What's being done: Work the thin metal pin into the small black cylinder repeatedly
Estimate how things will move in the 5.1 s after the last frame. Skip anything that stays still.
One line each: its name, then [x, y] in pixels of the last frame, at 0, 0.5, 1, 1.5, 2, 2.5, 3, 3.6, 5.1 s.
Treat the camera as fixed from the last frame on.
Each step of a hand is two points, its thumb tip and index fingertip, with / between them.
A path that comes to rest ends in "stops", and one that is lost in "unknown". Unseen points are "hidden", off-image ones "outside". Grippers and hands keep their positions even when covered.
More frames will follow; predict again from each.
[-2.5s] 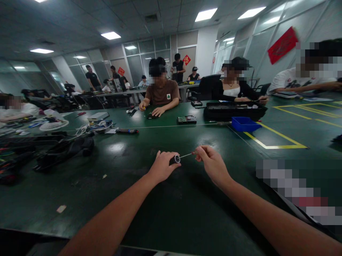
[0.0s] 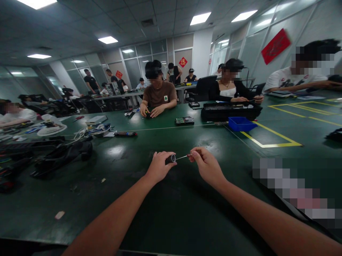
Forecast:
right hand: [192, 151]/[190, 153] [194, 149]/[191, 152] [193, 152]/[190, 154] [195, 150]/[191, 155] [198, 146]/[195, 150] [195, 147]/[192, 150] [194, 151]/[191, 155] [198, 146]/[195, 151] [198, 145]/[195, 151]

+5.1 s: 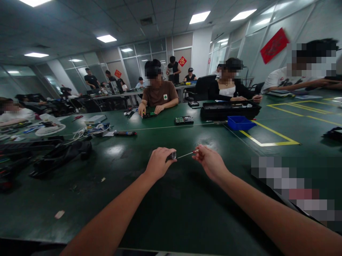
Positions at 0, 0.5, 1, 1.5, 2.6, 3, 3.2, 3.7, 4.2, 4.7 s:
right hand: [198, 145]/[195, 150] [196, 146]/[192, 151] [192, 150]/[189, 152] [193, 149]/[190, 151] [194, 150]/[189, 151] [198, 145]/[193, 148] [198, 144]/[196, 149] [195, 146]/[191, 150] stops

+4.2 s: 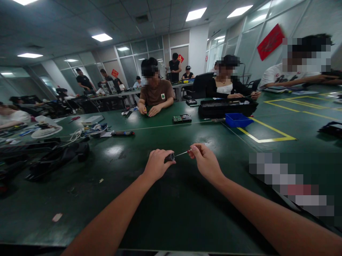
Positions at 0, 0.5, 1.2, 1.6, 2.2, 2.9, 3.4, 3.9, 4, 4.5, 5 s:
small black cylinder with silver rim: [169, 158] [170, 159] [161, 155] hidden hidden [49, 175] [28, 186] [28, 189] [28, 188] [26, 188] [33, 184]
left hand: [175, 162]/[174, 153] [175, 164]/[174, 154] [164, 147]/[165, 147] [176, 159]/[176, 156] [155, 146]/[156, 149] [56, 170]/[56, 166] [36, 182]/[33, 178] [35, 185]/[32, 180] [34, 184]/[31, 181] [30, 184]/[29, 180] [38, 180]/[37, 178]

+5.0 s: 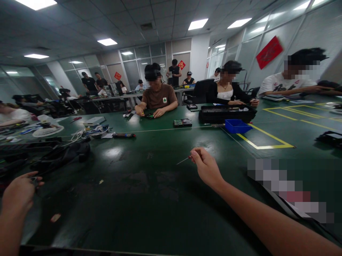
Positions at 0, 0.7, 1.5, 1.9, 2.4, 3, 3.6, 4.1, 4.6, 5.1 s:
small black cylinder with silver rim: [34, 182] [143, 155] [169, 161] [170, 161] [170, 162] [173, 162] stops
left hand: [39, 178]/[38, 177] [145, 155]/[150, 151] [172, 164]/[174, 155] [174, 164]/[176, 155] [175, 166]/[177, 157] [176, 165]/[178, 156] [175, 165]/[178, 157] [175, 167]/[178, 159] stops

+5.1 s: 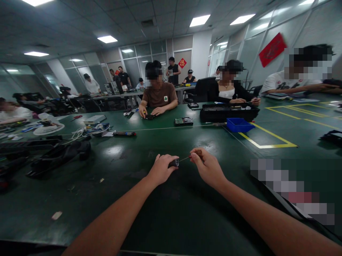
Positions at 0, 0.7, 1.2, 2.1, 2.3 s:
small black cylinder with silver rim: [174, 163] [174, 163] [173, 163] [165, 153] [168, 156]
left hand: [176, 167]/[179, 158] [177, 167]/[179, 158] [176, 167]/[178, 159] [170, 155]/[170, 149] [177, 156]/[173, 157]

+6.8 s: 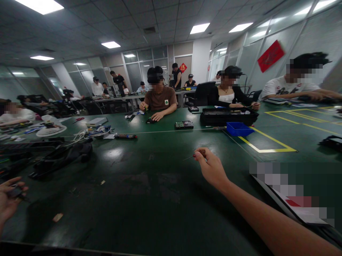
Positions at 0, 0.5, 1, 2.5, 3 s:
small black cylinder with silver rim: hidden hidden [66, 165] [170, 164] [170, 164]
thin metal pin with red handle: [193, 156] [193, 157] [189, 163] [186, 160] [187, 159]
right hand: [197, 152]/[194, 154] [197, 152]/[194, 154] [191, 156]/[190, 159] [191, 159]/[188, 157] [192, 155]/[190, 159]

